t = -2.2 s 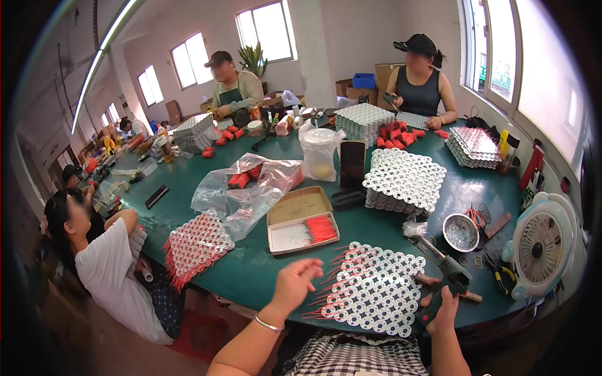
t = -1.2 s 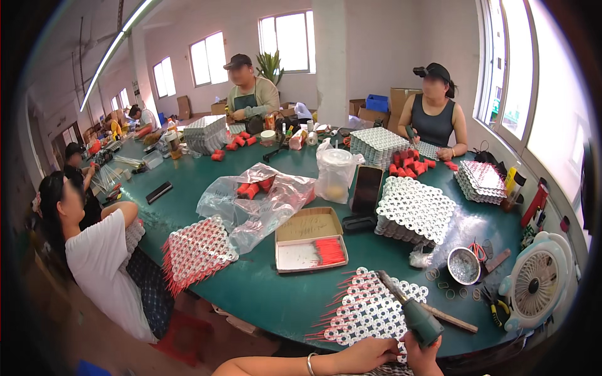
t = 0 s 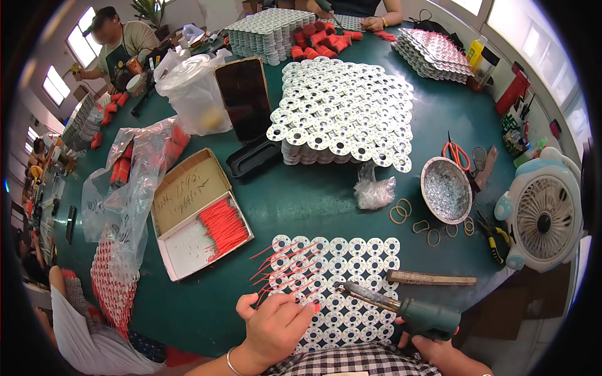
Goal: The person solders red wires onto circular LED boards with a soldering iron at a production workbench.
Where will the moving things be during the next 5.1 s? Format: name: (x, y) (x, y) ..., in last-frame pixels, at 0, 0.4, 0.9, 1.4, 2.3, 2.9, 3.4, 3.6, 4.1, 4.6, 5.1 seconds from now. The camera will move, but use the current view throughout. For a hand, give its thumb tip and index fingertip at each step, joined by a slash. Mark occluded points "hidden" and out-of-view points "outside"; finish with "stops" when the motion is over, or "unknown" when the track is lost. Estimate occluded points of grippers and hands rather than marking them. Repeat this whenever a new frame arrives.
green soldering iron gun: (419, 314) (405, 330) (399, 331) (416, 323) (399, 335) (414, 326) (400, 339) (396, 339) (411, 335) (404, 339) (396, 341)
small bunch of thin red wires: (261, 298) (260, 298) (262, 295) (261, 296) (265, 300) (256, 303) (260, 305) (260, 306) (261, 306) (262, 318) (263, 313)
left hand: (307, 314)/(311, 310) (309, 314)/(310, 309) (305, 313)/(310, 308) (302, 313)/(309, 309) (309, 318)/(313, 312) (298, 324)/(305, 321) (305, 326)/(307, 323) (303, 327)/(307, 322) (303, 327)/(309, 323) (308, 332)/(311, 329) (307, 328)/(310, 324)
right hand: (415, 338)/(407, 318) (401, 348)/(399, 330) (392, 346)/(392, 338) (407, 345)/(405, 324) (394, 350)/(393, 335) (410, 347)/(403, 328) (394, 355)/(392, 345) (392, 355)/(391, 343) (399, 351)/(397, 338) (399, 359)/(398, 341) (394, 358)/(396, 339)

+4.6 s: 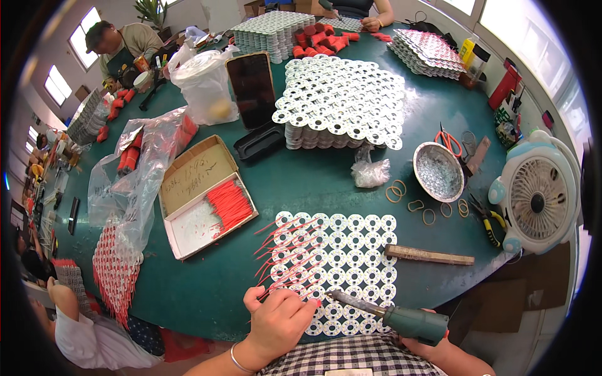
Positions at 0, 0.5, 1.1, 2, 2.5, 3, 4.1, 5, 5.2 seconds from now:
green soldering iron gun: (405, 321) (398, 321) (411, 256) (418, 243) (412, 249) hidden hidden hidden hidden
left hand: (309, 310)/(313, 306) (309, 307)/(312, 301) (316, 302)/(319, 300) (296, 305)/(300, 296) (257, 290)/(256, 283) (352, 312)/(353, 306) (357, 320)/(355, 318) (347, 319)/(350, 311) (297, 303)/(297, 297)
right hand: (402, 341)/(400, 322) (396, 340)/(397, 319) (401, 280)/(390, 263) (403, 271)/(395, 247) (401, 276)/(392, 253) unknown

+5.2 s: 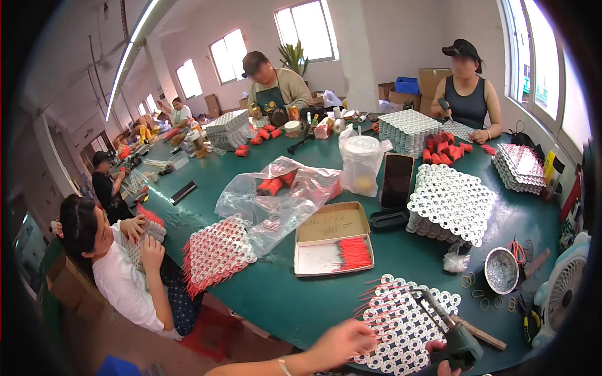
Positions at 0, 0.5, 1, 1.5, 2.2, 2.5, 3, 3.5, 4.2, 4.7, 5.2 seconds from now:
green soldering iron gun: hidden hidden (457, 362) outside outside outside outside outside outside outside outside
small bunch of thin red wires: hidden hidden (342, 330) (343, 332) (342, 332) (342, 332) (343, 337) (343, 338) (335, 342) (336, 343) (336, 350)
left hand: (368, 339)/(369, 335) (372, 344)/(375, 340) (362, 354)/(370, 352) (368, 356)/(372, 354) (363, 358)/(373, 354) (363, 359)/(372, 355) (367, 362)/(373, 359) (367, 362)/(373, 359) (358, 368)/(363, 365) stops

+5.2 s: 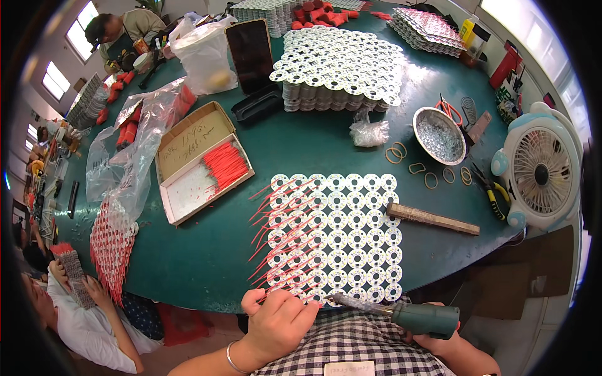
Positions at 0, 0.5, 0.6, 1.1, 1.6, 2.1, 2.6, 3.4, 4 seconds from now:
green soldering iron gun: (415, 317) (408, 322) (413, 318) (412, 318) (423, 313) (442, 277) (445, 211) (414, 231) (411, 227)
small bunch of thin red wires: (264, 297) (266, 297) (265, 298) (266, 298) (268, 298) (288, 246) (309, 188) (281, 188) (281, 187)
left hand: (306, 312)/(312, 306) (309, 312)/(312, 307) (309, 312)/(311, 307) (310, 313)/(315, 309) (309, 316)/(315, 310) (281, 307)/(285, 301) (310, 209)/(318, 201) (321, 203)/(330, 197) (321, 204)/(328, 196)
right hand: (410, 334)/(407, 320) (403, 338)/(403, 325) (406, 337)/(404, 323) (408, 335)/(407, 318) (413, 332)/(409, 316) (437, 299)/(430, 275) (452, 229)/(448, 196) (413, 257)/(412, 230) (411, 249)/(411, 223)

